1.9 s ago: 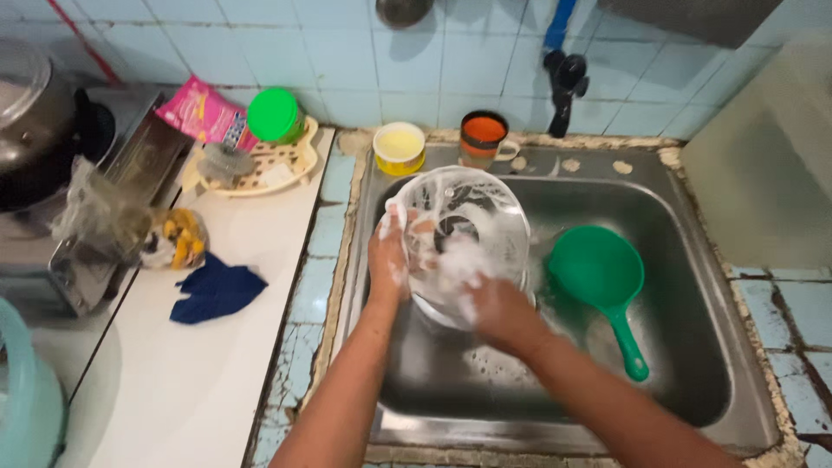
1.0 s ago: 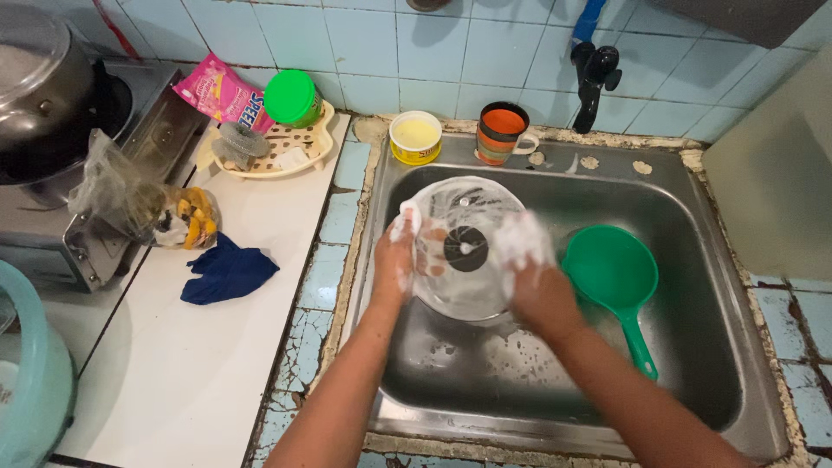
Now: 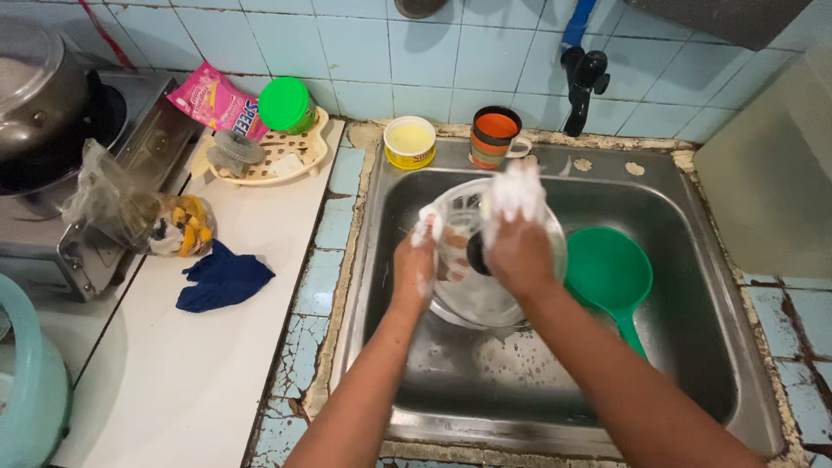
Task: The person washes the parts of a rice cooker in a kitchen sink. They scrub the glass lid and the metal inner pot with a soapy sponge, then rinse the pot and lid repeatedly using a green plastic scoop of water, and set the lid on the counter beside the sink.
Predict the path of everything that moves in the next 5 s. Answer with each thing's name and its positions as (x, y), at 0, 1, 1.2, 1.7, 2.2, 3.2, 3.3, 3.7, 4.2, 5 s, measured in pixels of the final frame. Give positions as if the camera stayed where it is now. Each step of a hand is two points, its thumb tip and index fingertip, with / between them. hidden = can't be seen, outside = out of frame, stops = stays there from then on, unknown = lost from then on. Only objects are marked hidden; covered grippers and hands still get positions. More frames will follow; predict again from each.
glass lid with black knob: (491, 250) (480, 222) (491, 251) (480, 235) (496, 220) (495, 234) (499, 229) (503, 242) (483, 258) (470, 262)
soapy yellow sponge: (515, 195) (512, 175) (546, 193) (475, 200) (532, 263) (555, 209) (537, 256) (563, 175) (491, 176) (414, 107)
left hand: (431, 225)/(438, 225) (430, 202)/(438, 201) (435, 241)/(446, 237) (460, 221)/(464, 227) (454, 202)/(459, 205) (447, 216)/(452, 202) (449, 218)/(457, 213) (483, 249)/(480, 229) (461, 253)/(463, 238) (456, 249)/(462, 236)
right hand: (490, 214)/(496, 200) (499, 202)/(501, 186) (538, 201)/(538, 199) (485, 237)/(461, 222) (524, 225)/(509, 223) (561, 185)/(552, 181) (542, 224)/(528, 222) (552, 178)/(555, 166) (485, 175)/(481, 169) (420, 113)/(411, 100)

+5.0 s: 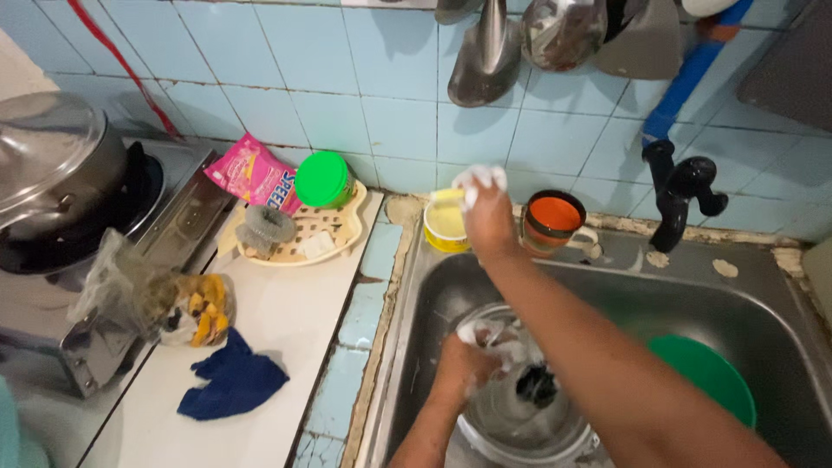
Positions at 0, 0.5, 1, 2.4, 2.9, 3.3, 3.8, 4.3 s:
glass lid with black knob: (517, 377) (515, 374) (517, 375) (523, 378) (524, 370) (526, 367) (526, 380) (537, 392)
green plastic scoop: (695, 383) (695, 383) (695, 383) (682, 310) (658, 319) (642, 313) (648, 328) (645, 346)
soapy yellow sponge: (460, 195) (453, 210) (456, 224) stops
left hand: (502, 360)/(508, 341) (496, 350)/(494, 335) (499, 342)/(499, 316) (553, 316)/(559, 310) (480, 333)/(469, 333) (546, 320)/(542, 312) (479, 340)/(477, 346) (550, 345)/(548, 338)
right hand: (466, 200)/(458, 187) (449, 232)/(450, 230) (657, 377)/(674, 362) (701, 387)/(708, 396) (674, 390)/(705, 437) (654, 387)/(670, 418) (657, 402)/(671, 417) (664, 425)/(677, 442)

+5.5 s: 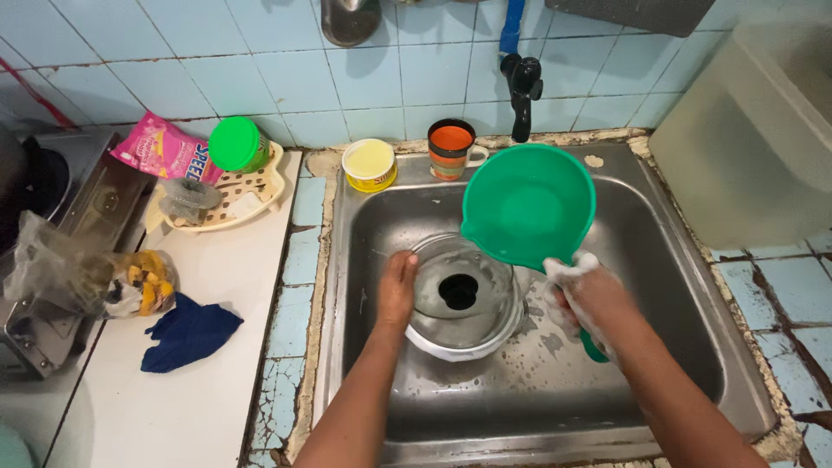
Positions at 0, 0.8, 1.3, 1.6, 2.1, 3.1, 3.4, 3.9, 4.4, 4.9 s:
glass lid with black knob: (458, 286) (457, 277) (456, 277) (452, 281) (458, 294) (416, 275) (438, 270) (451, 304) (445, 252) (408, 245)
green plastic scoop: (529, 209) (562, 224) (581, 267) stops
left hand: (415, 255)/(413, 252) (432, 248)/(432, 248) (440, 253)/(434, 249) (427, 265)/(423, 261) (432, 289)/(395, 283) (387, 262)/(384, 253) (409, 254)/(405, 249) (436, 278)/(437, 270) (420, 249)/(413, 230) (380, 232)/(369, 214)
right hand: (543, 265)/(551, 273) (573, 273)/(583, 290) (585, 299)/(585, 317) (596, 289)/(606, 300) (500, 285)/(497, 284) (450, 265)/(441, 246) (409, 254)/(398, 261) (448, 223)/(446, 228) (446, 281)/(445, 280) (449, 348)/(454, 347)

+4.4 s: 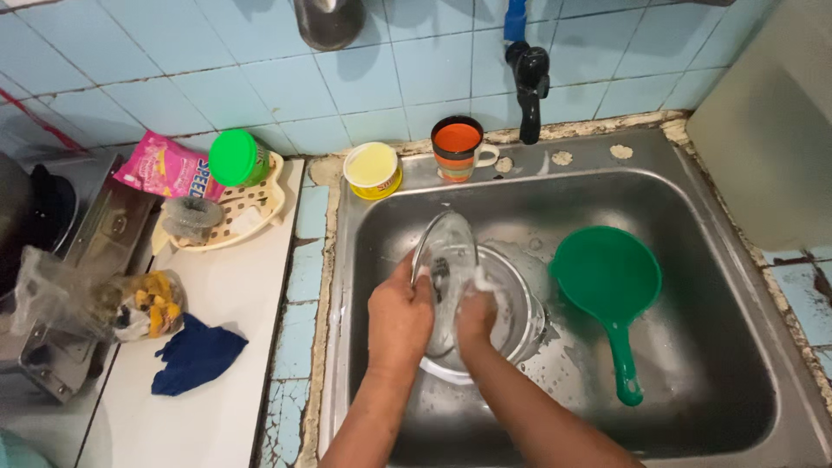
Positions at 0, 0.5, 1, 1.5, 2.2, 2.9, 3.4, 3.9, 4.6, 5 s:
glass lid with black knob: (445, 282) (403, 276) (415, 376) (437, 387) stops
metal inner pot: (476, 312) (467, 303) (497, 283) (492, 281) (479, 269) (466, 253) (465, 246) (467, 254) (458, 249) (465, 257)
left hand: (422, 272)/(415, 248) (378, 254)/(367, 233) (382, 347)/(374, 339) (388, 377)/(374, 353) (431, 256)/(434, 228) (416, 233)/(419, 208) (433, 240)/(427, 197) (424, 238)/(438, 192) (411, 233)/(409, 197) (450, 242)/(441, 235)
right hand: (460, 289)/(460, 287) (465, 360)/(471, 357) (503, 345)/(493, 330) (485, 338)/(483, 330) (474, 324)/(477, 329) (458, 314)/(461, 313) (468, 324)/(459, 304) (474, 306)/(465, 287) (456, 317)/(447, 303) (473, 241)/(482, 234)

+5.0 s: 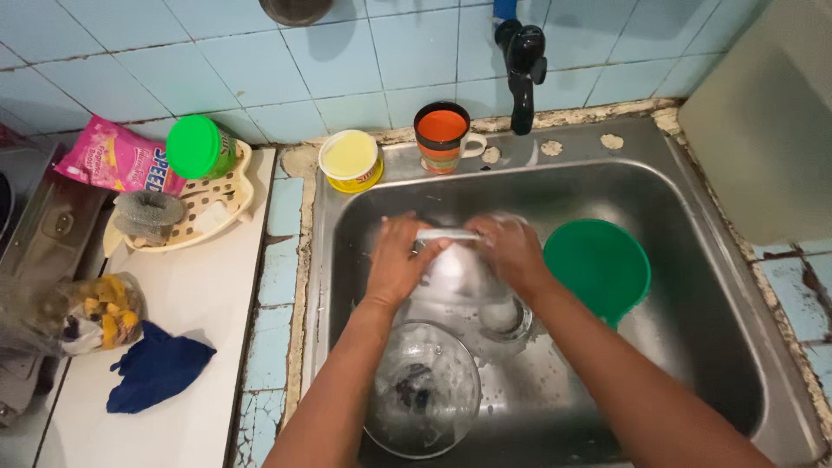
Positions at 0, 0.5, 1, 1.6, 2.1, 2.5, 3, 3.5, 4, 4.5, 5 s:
glass lid with black knob: (419, 389) (419, 389) (418, 391) (440, 377) (453, 385) (440, 289) (457, 280) (457, 281) (450, 277) (484, 279) (433, 310)
metal inner pot: (452, 260) (468, 248) (460, 250) (434, 276) (431, 346) stops
green plastic scoop: (597, 269) (597, 269) (597, 269) (597, 269) (597, 269) (588, 268) (604, 254) (566, 181) (565, 204) (558, 203) (550, 226)
left hand: (435, 240)/(425, 232) (413, 281)/(375, 249) (393, 429)/(419, 382) (430, 421)/(453, 406) (438, 372)/(439, 347) (439, 262)/(437, 250) (457, 256)/(455, 246) (507, 231)/(491, 211) (407, 251)/(408, 248) (485, 236)/(478, 235) (415, 265)/(417, 252)
right hand: (460, 239)/(468, 231) (510, 195)/(515, 208) (507, 206)/(509, 221) (442, 291)/(438, 277) (475, 329)/(468, 327) (600, 313)/(653, 325) (602, 303)/(607, 325) (566, 250)/(579, 275) (564, 270)/(579, 291) (561, 275)/(574, 280) (555, 294)/(568, 307)

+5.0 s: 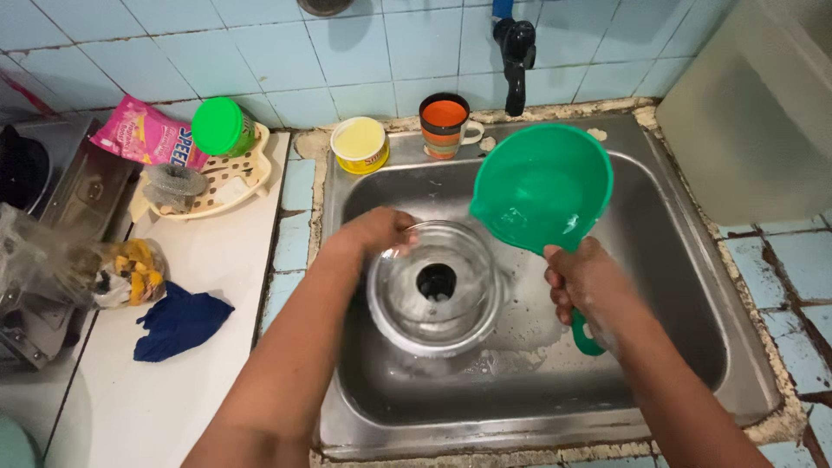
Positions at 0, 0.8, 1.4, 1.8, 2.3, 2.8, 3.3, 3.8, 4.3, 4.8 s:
glass lid with black knob: (435, 278) (432, 265) (438, 280) (439, 280) (436, 274) (438, 282) (438, 284) (446, 295) (456, 293) (462, 257)
green plastic scoop: (542, 190) (494, 207) (489, 202) (476, 209) (504, 224) (575, 272) (818, 279) (760, 295) stops
left hand: (420, 238)/(421, 228) (408, 245)/(402, 230) (401, 250)/(397, 247) (448, 242)/(439, 219) (481, 264)/(472, 242) (441, 286)/(402, 232) (429, 288)/(435, 265) (445, 313)/(448, 300) (456, 335)/(433, 292) (444, 274)/(436, 231)
right hand: (545, 249)/(556, 262) (514, 253)/(529, 264) (515, 258)/(530, 264) (512, 261)/(525, 274) (535, 268)/(553, 278) (563, 267)/(562, 283) outside/(825, 302) (561, 316)/(551, 321) (518, 278)/(512, 267) (523, 237)/(520, 219)

